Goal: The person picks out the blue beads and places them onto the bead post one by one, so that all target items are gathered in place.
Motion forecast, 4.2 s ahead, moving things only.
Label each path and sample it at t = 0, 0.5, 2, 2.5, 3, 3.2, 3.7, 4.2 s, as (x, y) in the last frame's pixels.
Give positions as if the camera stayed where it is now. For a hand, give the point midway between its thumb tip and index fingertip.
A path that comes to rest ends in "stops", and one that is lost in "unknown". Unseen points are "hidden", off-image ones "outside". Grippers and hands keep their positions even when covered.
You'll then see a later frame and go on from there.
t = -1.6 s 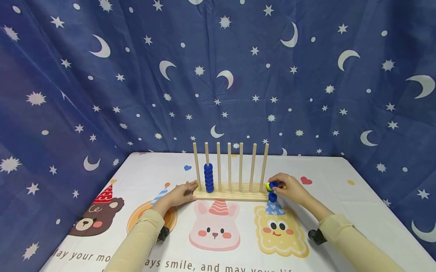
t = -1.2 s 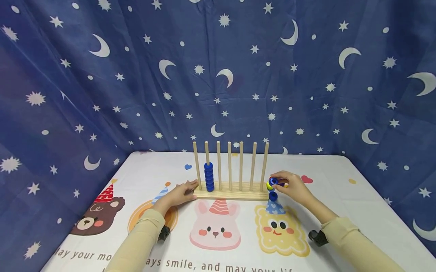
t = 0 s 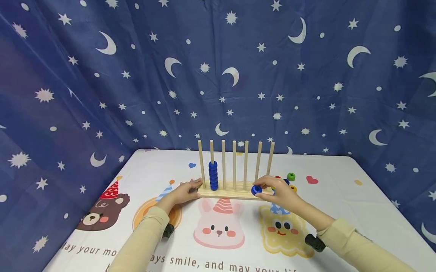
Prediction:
blue wooden bead: (256, 190) (244, 195) (216, 164) (213, 149) (212, 139) (213, 139) (212, 147) (213, 160)
right hand: (254, 191) (241, 197) (215, 165) (212, 150) (209, 140) (210, 139) (209, 141) (210, 143)

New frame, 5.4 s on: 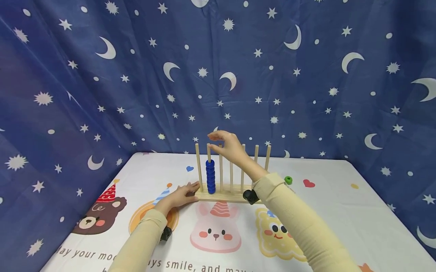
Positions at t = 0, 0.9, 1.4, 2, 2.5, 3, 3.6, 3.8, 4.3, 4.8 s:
right hand: (207, 141) (222, 140) (235, 148) (250, 158) (262, 171) (268, 179) (271, 186) (272, 190) (274, 195) (273, 198)

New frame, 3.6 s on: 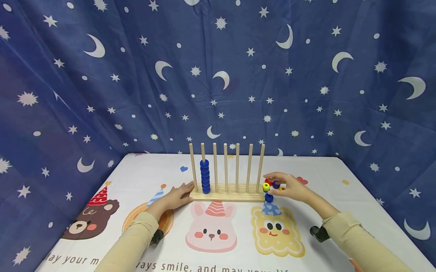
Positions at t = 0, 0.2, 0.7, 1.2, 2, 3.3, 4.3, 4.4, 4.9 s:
blue wooden bead: (268, 197) (268, 197) (268, 197) (269, 197) (269, 197) (270, 195) (263, 193) (263, 192) (258, 192)
right hand: (265, 184) (266, 188) (268, 194) (267, 196) (267, 198) (268, 195) (262, 193) (261, 193) (256, 193)

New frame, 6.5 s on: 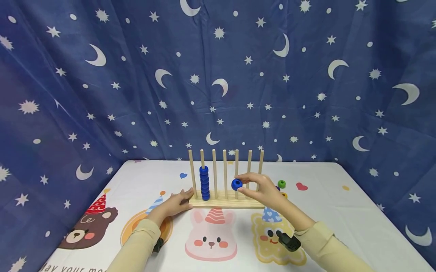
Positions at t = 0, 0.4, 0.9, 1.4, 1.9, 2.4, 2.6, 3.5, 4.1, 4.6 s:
blue wooden bead: (236, 184) (230, 176) (217, 168) (217, 160) (211, 154) (206, 152) (206, 149) (201, 149) (203, 164) (203, 164)
right hand: (236, 184) (230, 175) (217, 167) (216, 160) (210, 155) (205, 152) (205, 150) (199, 149) stops

